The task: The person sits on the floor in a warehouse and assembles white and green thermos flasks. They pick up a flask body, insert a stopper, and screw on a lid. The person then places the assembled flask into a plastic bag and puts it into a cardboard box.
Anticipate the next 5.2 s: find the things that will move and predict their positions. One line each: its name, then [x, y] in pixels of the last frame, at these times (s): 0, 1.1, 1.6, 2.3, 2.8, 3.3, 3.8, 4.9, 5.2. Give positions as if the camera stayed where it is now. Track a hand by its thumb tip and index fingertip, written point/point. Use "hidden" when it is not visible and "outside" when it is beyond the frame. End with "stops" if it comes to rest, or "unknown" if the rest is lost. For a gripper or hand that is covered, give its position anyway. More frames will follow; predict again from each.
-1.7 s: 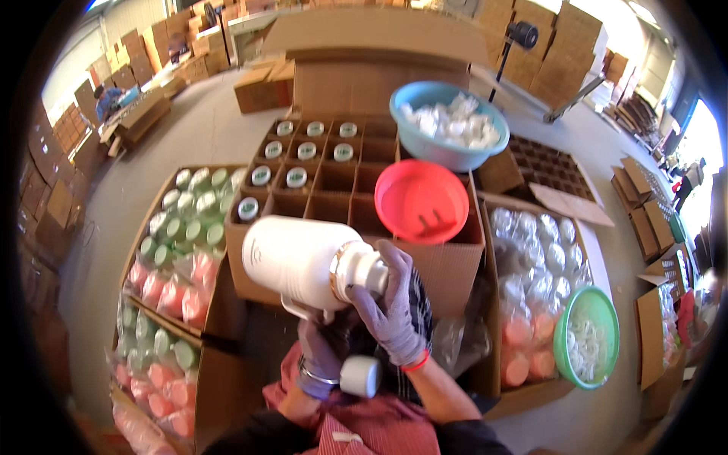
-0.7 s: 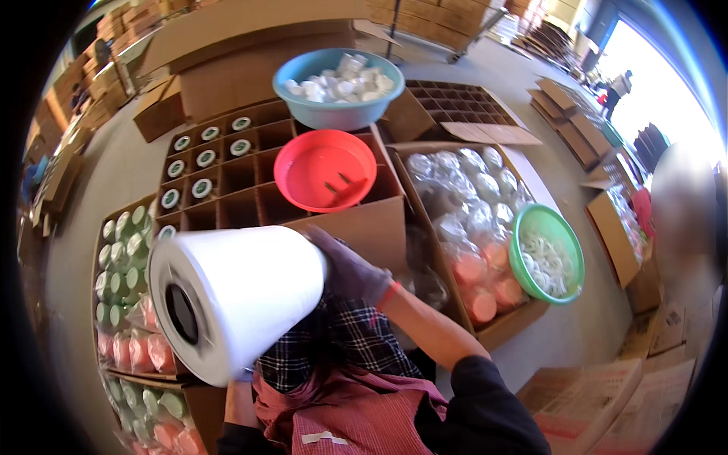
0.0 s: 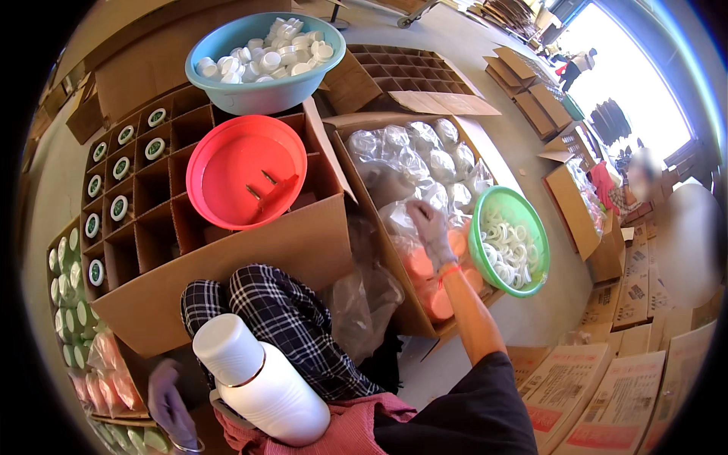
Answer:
white thermos flask with handle: [276, 398] [276, 398] [276, 398] [294, 395] [384, 363] [390, 180] [385, 194] stops
white cup lid: [229, 348] [229, 348] [229, 348] [249, 346] [373, 288] [380, 156] [374, 177] hidden hidden
clear plastic bag: [400, 216] [248, 115] [193, 242] [291, 377] [374, 342] [389, 171] [380, 186] stops
white thermos flask with handle: hidden hidden [405, 186] [405, 186] [405, 186] [405, 186] [405, 186] [362, 161] [194, 283]
white cup lid: hidden hidden [410, 171] [410, 171] [410, 171] [410, 171] [410, 171] [461, 212] [285, 340]
round white flask base with black center: hidden hidden hidden hidden hidden hidden hidden [292, 132] [123, 242]
left hand: [170, 388]/[172, 373] [242, 214]/[216, 163] [148, 286]/[163, 269] outside/[311, 444] outside/[416, 450] [311, 343]/[324, 323] [309, 328]/[331, 319] [257, 236]/[241, 189] [179, 275]/[156, 251]
right hand: [408, 210]/[406, 206] outside [288, 240]/[283, 211] [364, 408]/[355, 400] [411, 320]/[403, 307] [375, 191]/[375, 191] [362, 213]/[366, 219] [462, 215]/[465, 183] [312, 376]/[285, 400]

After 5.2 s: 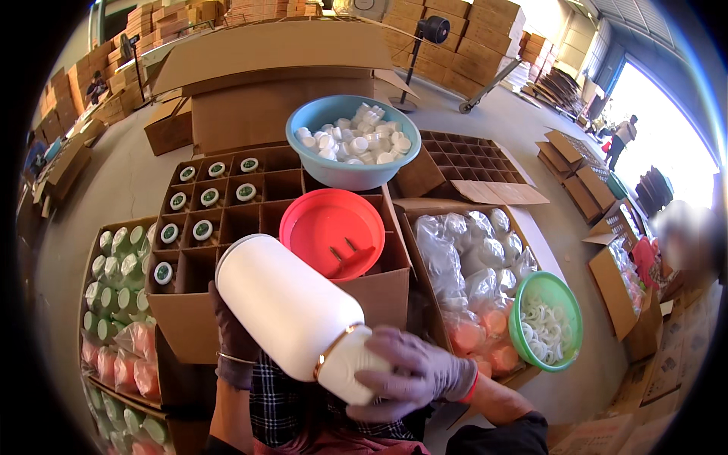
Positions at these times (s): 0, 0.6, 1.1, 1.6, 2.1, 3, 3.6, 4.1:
white thermos flask with handle: [290, 307] [289, 367] [318, 415] [307, 412] [300, 396] stops
white cup lid: [355, 366] [337, 237] [304, 228] stops
round white flask base with black center: [237, 257] [273, 321] [317, 390] [302, 374] [280, 315] [347, 233] stops
silver glass flask liner: [164, 274] [164, 274] [164, 274] [164, 274] [164, 274] [164, 274] [142, 263] [223, 300]
left hand: [266, 300]/[251, 274] [236, 301]/[264, 312] [240, 371]/[267, 363] [246, 367]/[274, 356] [273, 351]/[265, 299] [225, 296]/[215, 284] [198, 294]/[199, 285] [193, 293]/[220, 276]
right hand: [372, 395]/[351, 404] [333, 265]/[338, 228] [350, 378]/[349, 367] [339, 398]/[325, 371] [290, 290]/[293, 256] [236, 243]/[233, 224] [160, 256]/[142, 234] [259, 312]/[245, 265]

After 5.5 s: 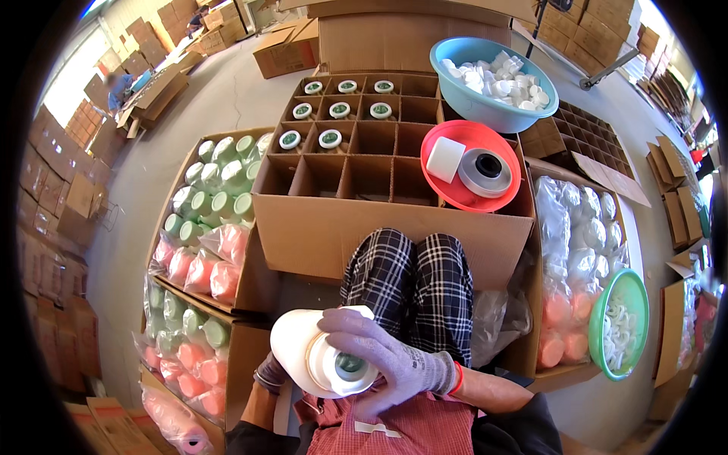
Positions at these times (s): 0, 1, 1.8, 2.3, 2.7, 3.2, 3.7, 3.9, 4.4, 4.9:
white thermos flask with handle: [318, 350] [401, 341] [413, 339] [409, 346] [422, 353] [433, 370] [456, 332] [445, 346] [447, 323] [451, 306]
round white flask base with black center: [486, 171] [480, 170] [467, 234] [415, 307] [445, 330] [481, 366] [497, 338] [492, 342] [493, 330] [496, 309]
silver glass flask liner: [348, 362] [414, 318] [416, 312] hidden hidden hidden hidden hidden hidden hidden
left hand: [348, 361]/[331, 301] [407, 331]/[420, 308] [454, 297]/[478, 245] [391, 339]/[419, 302] [394, 308]/[399, 283] [403, 332]/[414, 334] [422, 318]/[425, 308] [411, 303]/[421, 302] [427, 323]/[433, 307] [415, 293]/[424, 284]
right hand: [357, 411]/[336, 328] [485, 186]/[483, 164] [456, 254]/[443, 218] [422, 279]/[410, 265] [442, 341]/[443, 292] [483, 373]/[478, 328] [499, 311]/[485, 293] [498, 313]/[497, 284] [500, 296]/[479, 280] [503, 285]/[489, 258]

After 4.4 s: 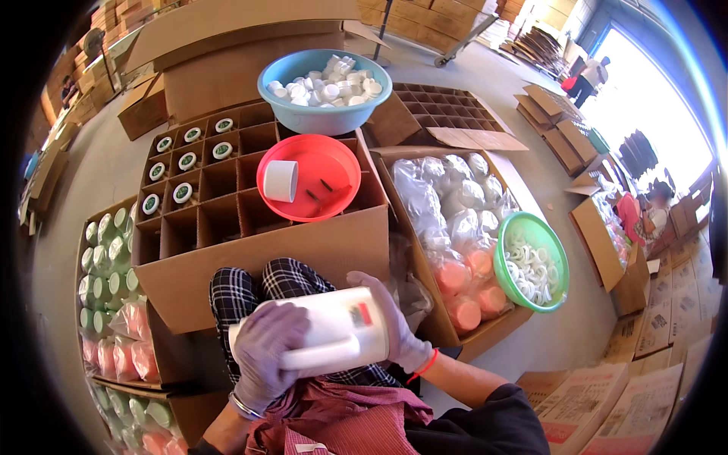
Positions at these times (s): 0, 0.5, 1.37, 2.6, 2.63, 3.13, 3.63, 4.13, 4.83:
white thermos flask with handle: [318, 333] [314, 318] [239, 323] [251, 326] [249, 327] [239, 319] [265, 320] [306, 363] [327, 381]
white cup lid: [281, 181] [281, 181] [281, 181] [281, 181] [281, 181] [281, 181] [281, 181] [284, 181] [314, 320]
round white flask base with black center: [379, 323] [370, 303] [270, 279] [278, 292] [275, 293] [277, 286] [287, 373] hidden hidden
red two-pronged wrench: [328, 199] [328, 199] [345, 191] [247, 296] [247, 299] [279, 255] [341, 188] [339, 191] [335, 195]
left hand: [298, 340]/[300, 323] [274, 316]/[281, 305] [194, 303]/[209, 301] [227, 297]/[241, 303] [226, 298]/[241, 303] [195, 307]/[200, 295] [265, 327]/[255, 291] [289, 374]/[243, 324] [335, 390]/[266, 332]
right hand: [367, 291]/[346, 282] [362, 280]/[345, 258] [351, 203]/[344, 187] [268, 288]/[254, 283] [269, 290]/[255, 286] [281, 272]/[290, 276] [346, 195]/[344, 187] [274, 185]/[278, 166] [309, 330]/[310, 290]

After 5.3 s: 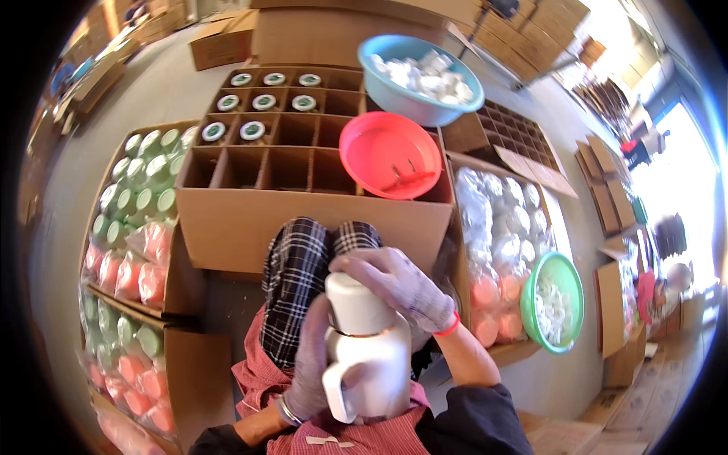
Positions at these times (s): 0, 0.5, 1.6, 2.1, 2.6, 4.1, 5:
white thermos flask with handle: [369, 366] [325, 351] [342, 315] [333, 343] [333, 343] [288, 353] [138, 244]
white cup lid: [359, 301] [319, 283] [317, 282] [333, 283] [333, 283] [243, 300] [117, 248]
clear plastic bag: hidden hidden [532, 203] [423, 126] [314, 204] [259, 336] [131, 246]
left hand: [375, 371]/[331, 292] [306, 337]/[300, 299] [322, 281]/[326, 257] [373, 192]/[401, 160] [281, 236]/[286, 216] [256, 367]/[251, 343] [143, 262]/[145, 268]
right hand: [350, 267]/[339, 269] [436, 277]/[439, 282] [524, 204]/[521, 195] [515, 36]/[481, 19] [383, 231]/[389, 221] [364, 383]/[359, 377] [234, 254]/[221, 242]

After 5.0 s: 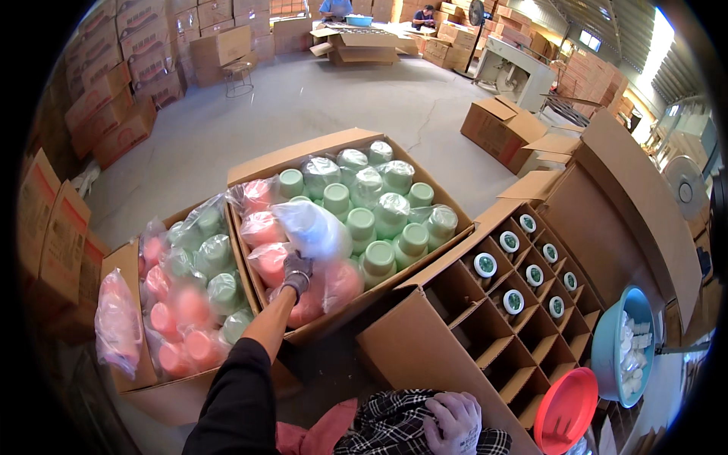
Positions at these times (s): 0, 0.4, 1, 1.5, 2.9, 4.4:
white thermos flask with handle: [318, 235] [330, 248] [324, 254] [324, 254] hidden hidden
white cup lid: [298, 217] [346, 234] [324, 239] [324, 239] hidden hidden
clear plastic bag: [312, 231] [335, 242] [323, 245] [323, 245] hidden hidden
green thermos flask: [378, 273] [378, 273] [378, 273] [378, 273] [384, 252] outside
green cup lid: [380, 255] [380, 255] [380, 255] [380, 255] [292, 265] [572, 428]
left hand: [307, 253]/[303, 256] [315, 259]/[311, 257] [309, 339]/[303, 326] [311, 338]/[310, 338] [291, 289]/[280, 253] outside
right hand: [430, 418]/[434, 404] [427, 410]/[431, 394] [421, 412]/[425, 399] [424, 409]/[427, 398] [439, 321]/[482, 276] outside

